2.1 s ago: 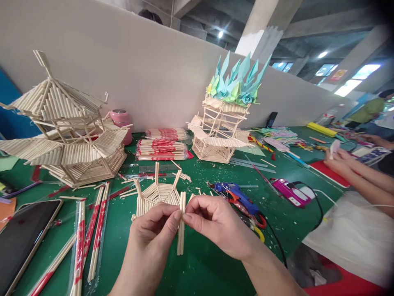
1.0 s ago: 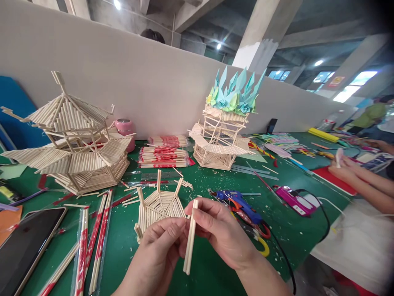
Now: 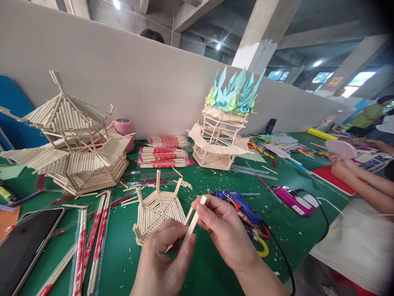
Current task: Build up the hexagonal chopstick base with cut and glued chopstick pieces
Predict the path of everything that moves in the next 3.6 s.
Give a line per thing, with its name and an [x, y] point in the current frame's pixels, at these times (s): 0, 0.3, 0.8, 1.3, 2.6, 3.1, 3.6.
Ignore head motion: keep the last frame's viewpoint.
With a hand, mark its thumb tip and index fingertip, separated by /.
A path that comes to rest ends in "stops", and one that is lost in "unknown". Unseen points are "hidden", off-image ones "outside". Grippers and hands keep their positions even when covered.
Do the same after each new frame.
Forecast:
short bundle of glued chopstick pieces: [194, 222] [211, 228] [207, 265] [199, 274] [179, 291] [172, 294] outside
single cut chopstick piece: hidden hidden hidden hidden hidden outside [173, 265]
left hand: [193, 234]/[197, 240] [208, 252]/[205, 233] [177, 263]/[177, 289] [189, 275]/outside [181, 279]/[190, 286] unknown
right hand: [198, 204]/[193, 210] [216, 207]/[212, 215] [213, 241]/[206, 249] [203, 253]/[196, 261] [193, 239]/[180, 239] [150, 291]/[143, 290] [183, 263]/[179, 266]

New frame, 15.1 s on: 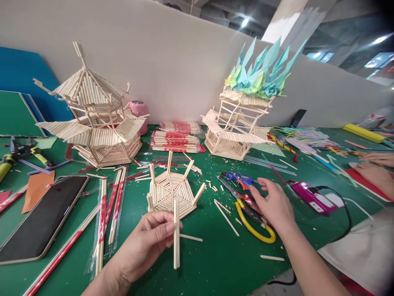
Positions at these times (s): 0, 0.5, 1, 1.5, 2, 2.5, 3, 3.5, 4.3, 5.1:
short bundle of glued chopstick pieces: [177, 234] [173, 227] [173, 224] [173, 220] [175, 222] [175, 222] [177, 223] [178, 226] [179, 229] [176, 227]
single cut chopstick piece: [190, 238] [182, 236] [204, 223] [183, 227] [179, 220] [178, 221] [177, 222] [178, 226] [179, 227] hidden
left hand: [177, 225]/[178, 227] [173, 217]/[173, 222] [173, 216]/[174, 220] [174, 212]/[175, 216] [177, 215]/[175, 218] [177, 215]/[177, 219] [179, 216]/[178, 220] [181, 218]/[179, 224] [180, 221]/[180, 226] [177, 216]/[176, 222]
right hand: [252, 187]/[255, 183] [192, 237]/[184, 242] [204, 223]/[204, 227] [185, 223]/[187, 230] [181, 216]/[180, 225] [181, 215]/[180, 226] [184, 215]/[182, 227] [185, 215]/[180, 219] [182, 217]/[183, 225] [181, 229]/[182, 199]

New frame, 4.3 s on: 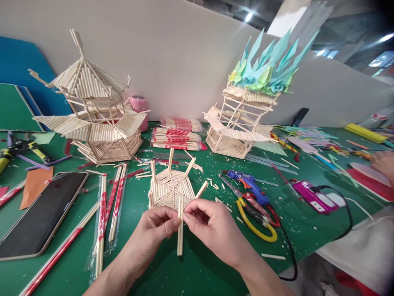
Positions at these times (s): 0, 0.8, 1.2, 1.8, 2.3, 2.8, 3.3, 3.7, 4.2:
short bundle of glued chopstick pieces: [180, 226] [177, 224] [177, 225] [177, 227] [178, 226] [179, 226] [181, 232] [184, 216] [185, 218]
left hand: [182, 218]/[181, 224] [178, 213]/[178, 219] [177, 212]/[177, 221] [177, 214]/[177, 221] [178, 213]/[178, 219] [180, 215]/[180, 219] [181, 219]/[181, 225] [190, 232]/[194, 225] [190, 232]/[199, 230]
right hand: [183, 214]/[185, 223] [183, 226]/[184, 197] [171, 273]/[180, 184] [176, 261]/[182, 186] [176, 280]/[187, 184] [203, 222]/[198, 181] [193, 211]/[187, 199] [185, 216]/[183, 216] [186, 220]/[184, 220]

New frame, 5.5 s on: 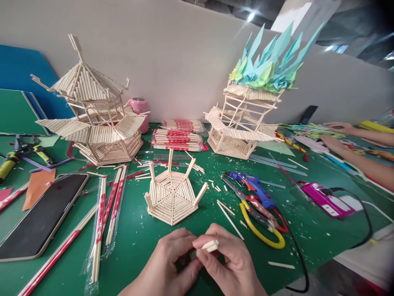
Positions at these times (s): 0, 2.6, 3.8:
short bundle of glued chopstick pieces: [205, 249] [157, 224] [176, 243]
blue hot glue gun: [251, 185] [249, 185] [245, 196]
left hand: [202, 256]/[209, 259] [164, 228]/[167, 237] [167, 259]/[176, 235]
right hand: [200, 250]/[193, 252] [252, 191]/[257, 195] [176, 243]/[171, 245]

